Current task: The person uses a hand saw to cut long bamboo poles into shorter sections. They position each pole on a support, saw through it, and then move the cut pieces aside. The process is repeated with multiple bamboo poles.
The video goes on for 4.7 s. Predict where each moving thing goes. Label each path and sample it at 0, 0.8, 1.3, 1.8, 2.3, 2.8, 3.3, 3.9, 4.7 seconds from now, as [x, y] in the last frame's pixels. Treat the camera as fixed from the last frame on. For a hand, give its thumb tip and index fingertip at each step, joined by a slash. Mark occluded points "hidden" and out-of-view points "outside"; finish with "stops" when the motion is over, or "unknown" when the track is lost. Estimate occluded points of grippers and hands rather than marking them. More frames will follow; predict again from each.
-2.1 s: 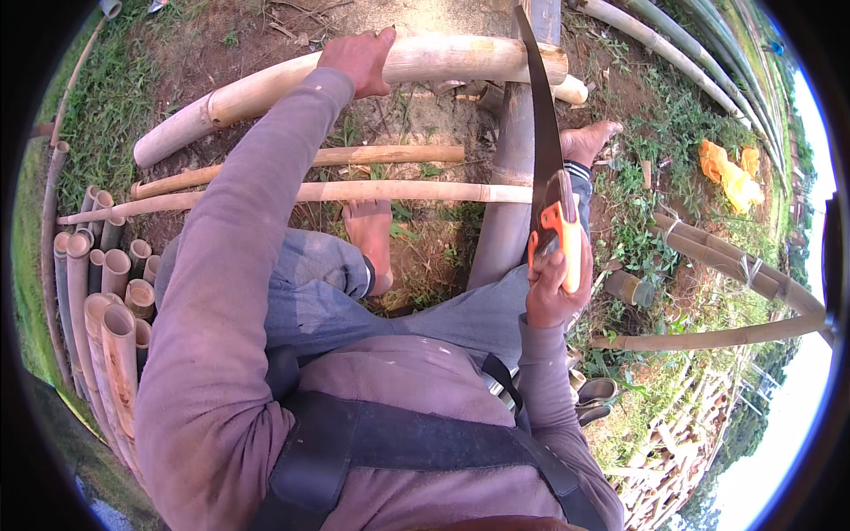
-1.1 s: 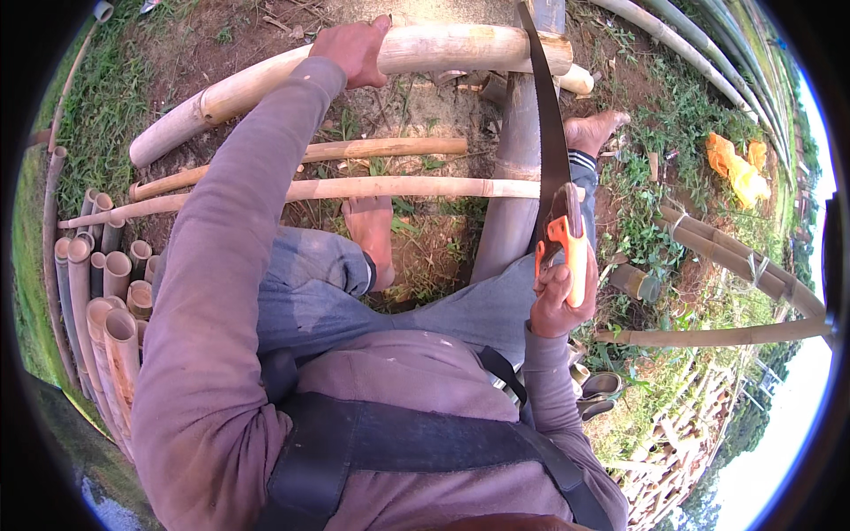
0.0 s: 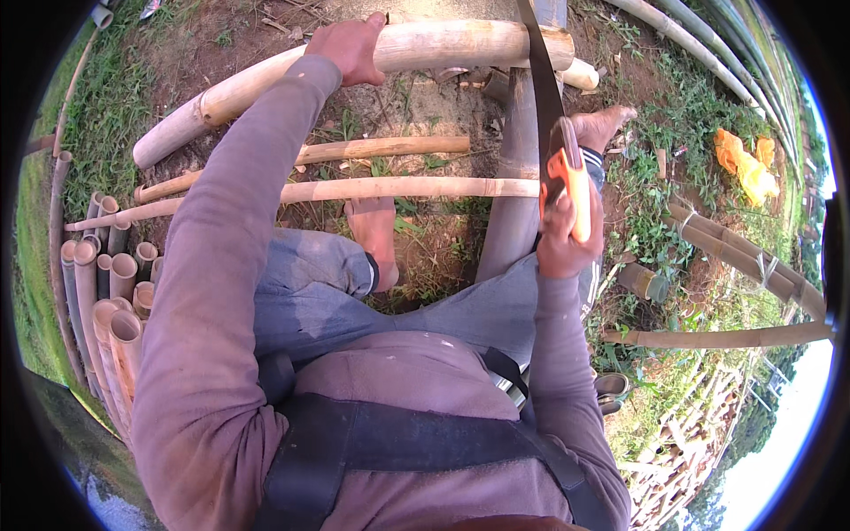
hand saw with orange handle: [554, 133] [549, 62] [554, 64] [555, 62] [580, 196] [567, 169] [563, 145] [560, 199] [549, 54]
right hand: [566, 189]/[581, 166] [552, 110]/[575, 91] [557, 116]/[584, 99] [562, 121]/[582, 100] [595, 264]/[614, 235] [579, 245]/[600, 219] [570, 226]/[589, 202] [565, 272]/[585, 244] [555, 109]/[571, 94]

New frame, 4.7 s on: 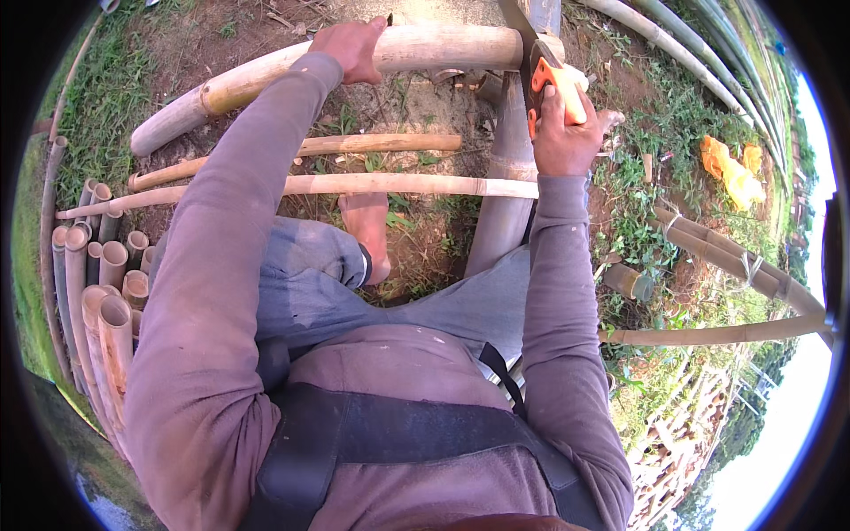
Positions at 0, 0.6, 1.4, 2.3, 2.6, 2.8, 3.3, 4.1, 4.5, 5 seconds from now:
hand saw with orange handle: [538, 56] [533, 53] [533, 71] [558, 189] [539, 56] [549, 167] [534, 168] [537, 210] [539, 189] [593, 196]
thick pale bamboo pole: [335, 58] [334, 55] [335, 56] [334, 63] [338, 57] [332, 60] [339, 63] [342, 69] [349, 80] [440, 59]
left hand: [370, 72]/[373, 27] [370, 71]/[373, 27] [366, 77]/[370, 32] [378, 73]/[377, 35] [377, 74]/[377, 32] [374, 74]/[374, 32] [372, 76]/[371, 35] [365, 94]/[365, 45] [381, 108]/[377, 56] [475, 88]/[493, 40]
right hand: [543, 107]/[558, 94] [540, 102]/[553, 88] [542, 122]/[561, 109] [566, 257]/[577, 243] [549, 104]/[556, 106] [559, 227]/[566, 220] [536, 230]/[545, 226] [536, 304]/[557, 295] [541, 268]/[559, 261] [586, 266]/[595, 262]

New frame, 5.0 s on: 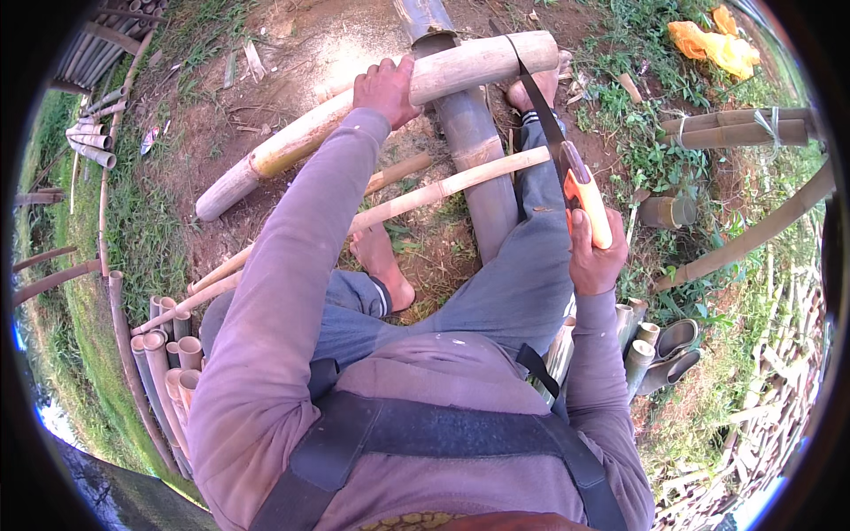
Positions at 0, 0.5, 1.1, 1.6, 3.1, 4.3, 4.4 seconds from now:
hand saw with orange handle: [560, 146] [541, 110] [599, 108] [591, 127] stops
thick pale bamboo pole: [372, 100] [375, 106] [373, 105] [376, 104] [741, 194] [622, 367] [622, 365]
short bamboo offcut: hidden hidden [515, 83] [511, 68] [385, 109] stops
left hand: [413, 107]/[405, 60] [408, 115]/[398, 68] [409, 119]/[400, 70] [405, 122]/[393, 73] unknown
right hand: [574, 217]/[585, 209] [560, 162]/[567, 160] [590, 131]/[607, 132] [502, 86]/[503, 76] [701, 336]/[806, 204] [614, 376]/[623, 370] [616, 373]/[625, 368]

